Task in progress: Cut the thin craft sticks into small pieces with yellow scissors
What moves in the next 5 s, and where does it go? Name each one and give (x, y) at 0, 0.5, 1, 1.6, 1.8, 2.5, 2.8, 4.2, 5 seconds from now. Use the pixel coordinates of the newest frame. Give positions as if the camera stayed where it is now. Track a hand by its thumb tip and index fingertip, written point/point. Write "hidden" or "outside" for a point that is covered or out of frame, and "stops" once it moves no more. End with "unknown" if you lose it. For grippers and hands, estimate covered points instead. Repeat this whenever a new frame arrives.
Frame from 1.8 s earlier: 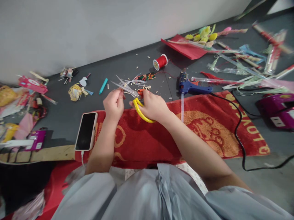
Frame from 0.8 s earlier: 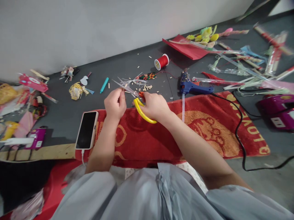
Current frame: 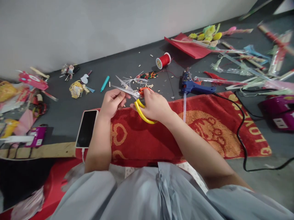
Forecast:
left hand: (127, 92)/(129, 98) (127, 92)/(128, 99) (128, 90)/(129, 97) (125, 90)/(129, 92) (124, 89)/(128, 92) (126, 90)/(129, 98) (127, 90)/(128, 99) (126, 89)/(125, 101) (129, 92)/(126, 104)
right hand: (130, 104)/(142, 96) (132, 103)/(142, 98) (135, 102)/(145, 102) (130, 102)/(144, 99) stops

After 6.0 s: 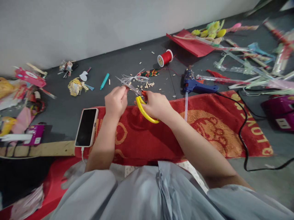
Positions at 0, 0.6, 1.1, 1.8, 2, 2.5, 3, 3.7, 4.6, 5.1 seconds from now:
left hand: (128, 89)/(129, 93) (129, 90)/(129, 99) (129, 90)/(128, 99) (127, 89)/(127, 94) (127, 88)/(127, 98) (129, 90)/(131, 97) (130, 88)/(131, 97) (130, 89)/(131, 96) (130, 90)/(128, 99) (129, 90)/(129, 98)
right hand: (136, 101)/(145, 101) (132, 102)/(145, 97) (132, 102)/(143, 99) (131, 103)/(142, 107) (133, 102)/(144, 101) (134, 103)/(145, 97) (132, 104)/(145, 98) (133, 104)/(145, 97) (133, 102)/(144, 99) (135, 104)/(144, 103)

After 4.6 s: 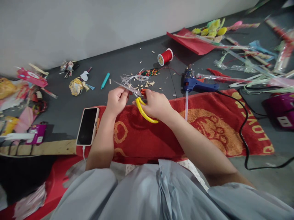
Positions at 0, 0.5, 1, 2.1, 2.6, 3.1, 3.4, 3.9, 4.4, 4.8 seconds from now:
left hand: (130, 89)/(129, 98) (129, 89)/(129, 97) (130, 90)/(128, 99) (124, 85)/(127, 88) (129, 86)/(132, 87) (130, 87)/(132, 92) (130, 88)/(132, 93) (130, 88)/(132, 93) (131, 87)/(129, 96) (131, 88)/(127, 100)
right hand: (134, 101)/(144, 98) (136, 103)/(144, 102) (132, 102)/(142, 107) (134, 98)/(149, 99) (133, 99)/(147, 99) (132, 99)/(147, 99) (134, 100)/(146, 98) (138, 101)/(146, 99) (135, 99)/(147, 98) (133, 100)/(144, 94)

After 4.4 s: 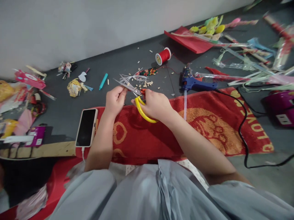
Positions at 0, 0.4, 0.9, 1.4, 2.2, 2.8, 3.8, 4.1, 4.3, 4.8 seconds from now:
left hand: (129, 88)/(128, 96) (129, 89)/(125, 100) (130, 89)/(127, 99) (127, 93)/(130, 100) (129, 88)/(130, 97) (128, 89)/(130, 93) (127, 91)/(128, 95) (127, 90)/(128, 95) (126, 90)/(128, 96) (129, 92)/(129, 83)

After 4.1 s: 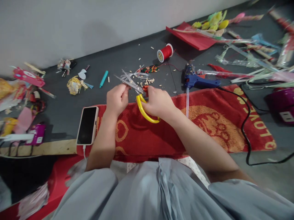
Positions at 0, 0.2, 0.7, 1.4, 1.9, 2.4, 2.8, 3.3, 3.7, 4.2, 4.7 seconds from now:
yellow-handled scissors: (139, 94) (139, 93) (142, 88) (145, 84) (144, 84) (139, 88) stops
long thin wooden craft stick: hidden hidden (128, 77) (115, 77) (116, 75) (111, 83) (110, 82) (111, 79) stops
left hand: (128, 87)/(129, 93) (128, 87)/(129, 93) (131, 89)/(130, 80) (145, 100)/(139, 80) (154, 111)/(143, 82) (151, 110)/(142, 81) (152, 111)/(144, 84) (152, 110)/(145, 84) (150, 110)/(149, 93) (151, 110)/(147, 87) (150, 109)/(147, 90)
right hand: (138, 99)/(146, 97) (138, 99)/(146, 97) (137, 94)/(145, 94) (134, 89)/(138, 93) (134, 93)/(137, 94) (132, 102)/(136, 95) (131, 99)/(134, 95) (130, 99)/(132, 96) (134, 101)/(134, 98) (132, 97)/(133, 97) (133, 98)/(136, 99)

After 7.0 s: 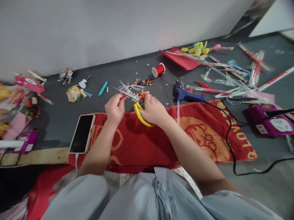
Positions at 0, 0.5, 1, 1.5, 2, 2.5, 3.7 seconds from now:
long thin wooden craft stick: (125, 96) (125, 96) (126, 96) (126, 95) (125, 94) (123, 89) (114, 90)
left hand: (124, 97)/(126, 97) (124, 97)/(127, 98) (124, 97)/(128, 98) (124, 97)/(128, 98) (124, 96)/(127, 98) (126, 105)/(128, 100) (148, 123)/(131, 89)
right hand: (136, 106)/(143, 102) (134, 108)/(142, 102) (135, 108)/(142, 103) (136, 107)/(143, 104) (136, 109)/(143, 107) (135, 103)/(140, 104) (129, 106)/(132, 106)

